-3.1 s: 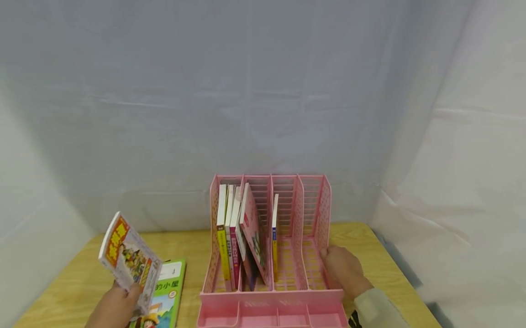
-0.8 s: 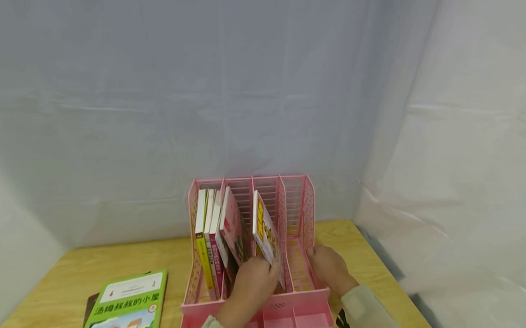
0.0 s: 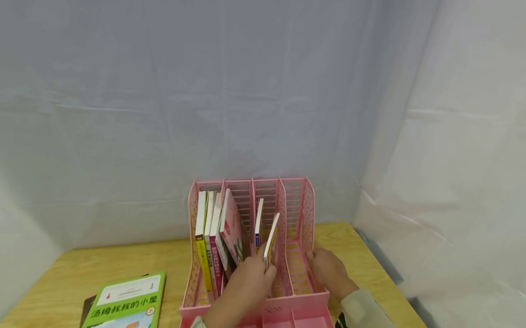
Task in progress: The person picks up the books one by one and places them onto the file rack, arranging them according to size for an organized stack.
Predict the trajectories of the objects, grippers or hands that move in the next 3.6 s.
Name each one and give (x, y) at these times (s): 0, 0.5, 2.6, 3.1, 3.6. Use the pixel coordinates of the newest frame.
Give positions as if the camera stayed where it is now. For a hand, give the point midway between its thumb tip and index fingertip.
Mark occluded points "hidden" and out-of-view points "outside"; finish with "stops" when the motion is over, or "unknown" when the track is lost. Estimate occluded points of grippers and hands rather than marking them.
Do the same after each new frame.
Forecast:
white chess book with red-orange title: (270, 246) (271, 233) (276, 237) stops
green illustrated book: (125, 310) (125, 310) hidden hidden (114, 281)

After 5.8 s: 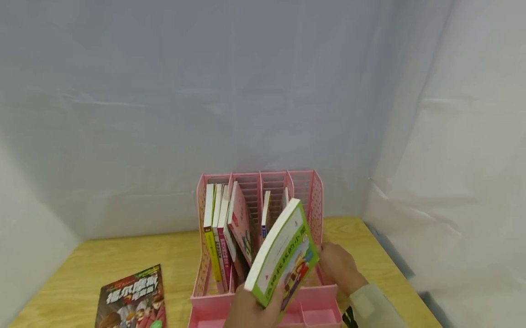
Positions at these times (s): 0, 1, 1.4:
green illustrated book: hidden (260, 218) (266, 201)

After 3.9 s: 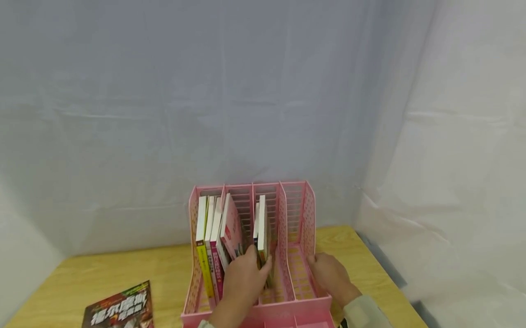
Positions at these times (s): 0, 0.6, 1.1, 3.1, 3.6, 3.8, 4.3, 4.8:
dark red-brown comic book: (118, 313) (118, 313) (118, 313) hidden (130, 280) (127, 285) (134, 286) (133, 287)

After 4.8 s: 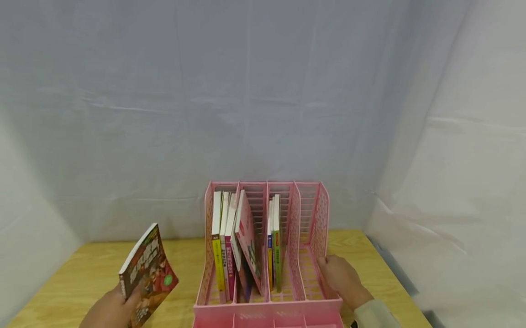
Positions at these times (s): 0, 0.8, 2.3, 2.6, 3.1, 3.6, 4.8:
dark red-brown comic book: (148, 275) (129, 250) (292, 247) (294, 248) (290, 255) (284, 248) (282, 247)
left hand: (140, 277) (132, 246) (285, 259) (288, 264) (283, 268) (281, 266) unknown

